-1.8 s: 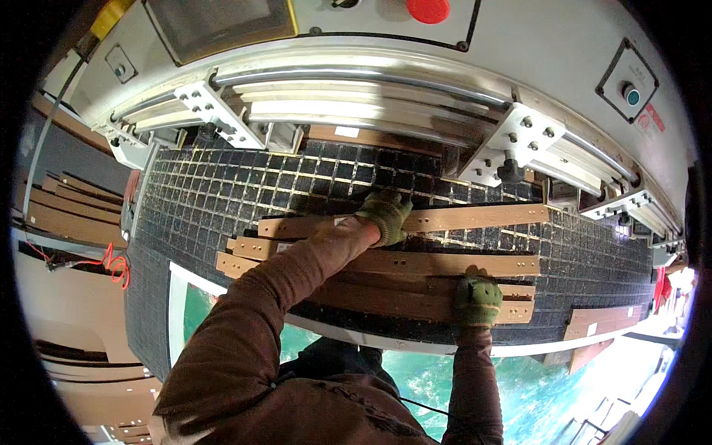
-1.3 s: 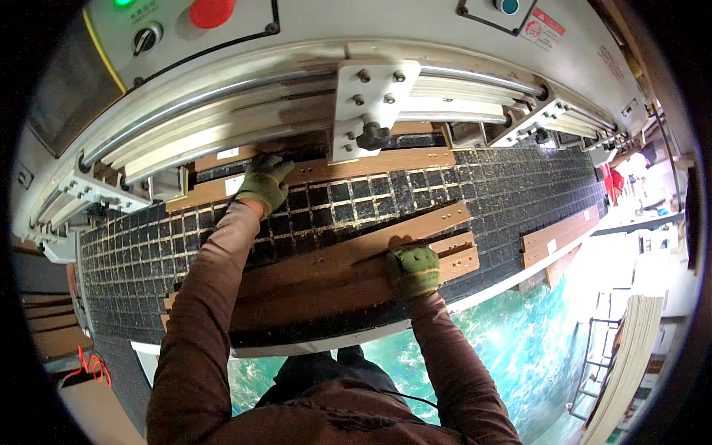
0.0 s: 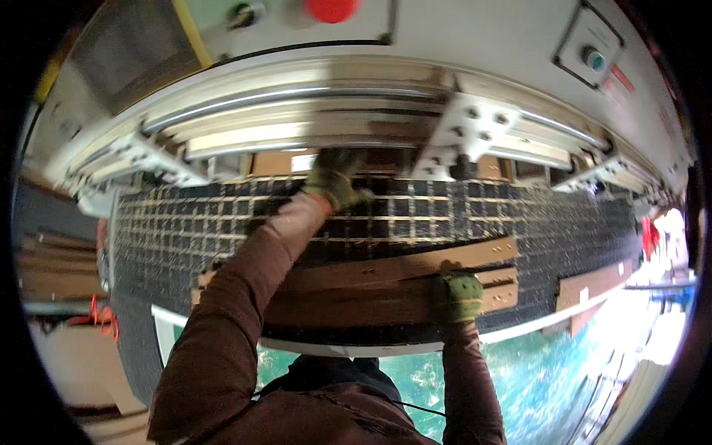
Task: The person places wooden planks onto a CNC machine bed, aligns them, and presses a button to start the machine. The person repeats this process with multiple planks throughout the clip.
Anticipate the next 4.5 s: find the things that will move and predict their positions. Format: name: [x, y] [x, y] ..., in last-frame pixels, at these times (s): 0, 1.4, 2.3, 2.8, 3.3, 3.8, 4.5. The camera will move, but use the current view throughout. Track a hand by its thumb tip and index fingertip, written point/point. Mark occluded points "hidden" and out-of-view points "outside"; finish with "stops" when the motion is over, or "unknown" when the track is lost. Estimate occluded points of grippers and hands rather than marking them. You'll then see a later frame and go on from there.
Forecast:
brown wooden plank: [365, 273] [369, 188] [371, 164] [371, 160] [371, 157] [372, 163] [376, 165]
left hand: [369, 197]/[361, 150] [341, 206]/[343, 172] [348, 173]/[341, 146] [357, 174]/[357, 144] [354, 165]/[354, 141] [341, 168]/[339, 146] [337, 168]/[339, 146]

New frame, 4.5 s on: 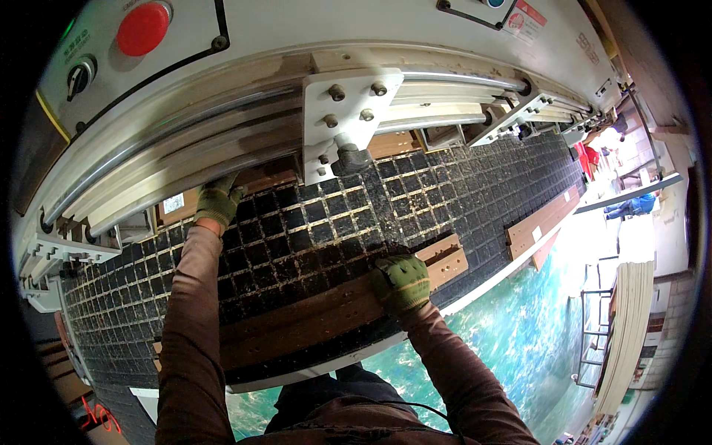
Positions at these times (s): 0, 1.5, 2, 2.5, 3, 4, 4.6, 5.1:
brown wooden plank: [284, 172] [282, 170] [282, 170] [279, 168] [274, 168] [273, 155] stops
left hand: [242, 190]/[238, 166] [248, 200]/[247, 170] [245, 199]/[247, 174] [243, 198]/[242, 170] [249, 201]/[243, 174] [268, 333]/[258, 294] [273, 333]/[252, 289] [253, 323]/[234, 287]
right hand: [377, 277]/[381, 267] [393, 253]/[400, 238] [463, 49]/outside [461, 84]/[487, 34] [375, 272]/[377, 261] [368, 263]/[376, 249] [366, 267]/[375, 256] [357, 283]/[365, 270]

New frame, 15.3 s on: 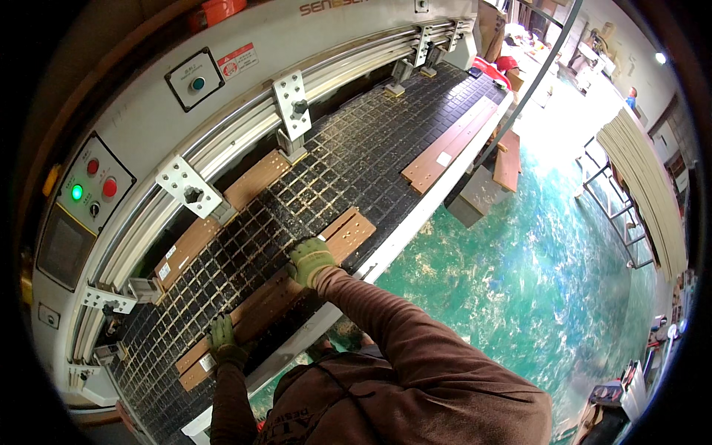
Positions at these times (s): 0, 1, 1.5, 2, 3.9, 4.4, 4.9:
brown wooden plank: hidden [206, 217] [206, 217] [216, 217] [256, 261] [267, 270] hidden
brown wooden plank: [216, 216] [216, 216] [216, 216] [223, 225] [258, 269] [245, 267] [256, 278]
left hand: [254, 345]/[225, 315] [251, 339]/[230, 315] [232, 290]/[217, 277] [211, 238]/[195, 229] [249, 306]/[228, 275] [239, 294]/[221, 275] [242, 287]/[225, 270]
right hand: [292, 266]/[299, 259] [297, 264]/[303, 257] [310, 261]/[315, 254] [301, 266]/[304, 252] [298, 267]/[306, 256] stops

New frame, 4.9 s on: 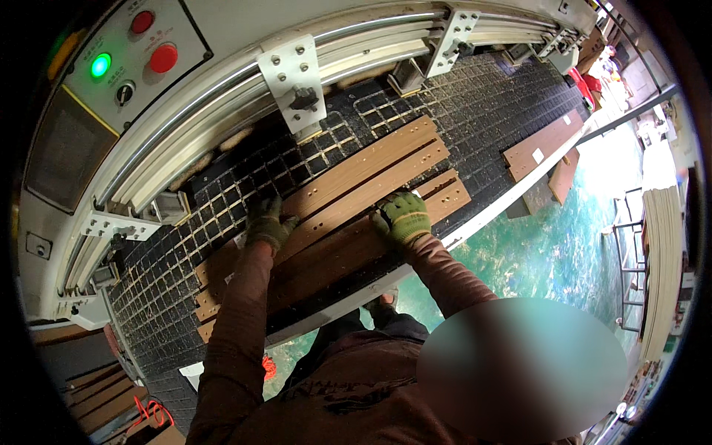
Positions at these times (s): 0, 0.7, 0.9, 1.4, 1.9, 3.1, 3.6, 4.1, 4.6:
brown wooden plank: [318, 191] [303, 195] [300, 208] [379, 235] [241, 94] [331, 259] [307, 179] [284, 148] hidden
left hand: [292, 221]/[275, 196] [272, 212]/[273, 204] [264, 223]/[273, 220] [288, 315]/[278, 300] [293, 360]/[265, 317] [314, 264]/[323, 259] [297, 209]/[274, 179] [272, 170]/[258, 146] [267, 155]/[254, 140]
right hand: [376, 217]/[383, 207] [376, 219]/[383, 209] [373, 219]/[380, 208] [376, 214]/[380, 204] [365, 331]/[364, 294] [395, 240]/[387, 226] [352, 175]/[340, 150] [350, 208]/[349, 194] [358, 213]/[346, 201]

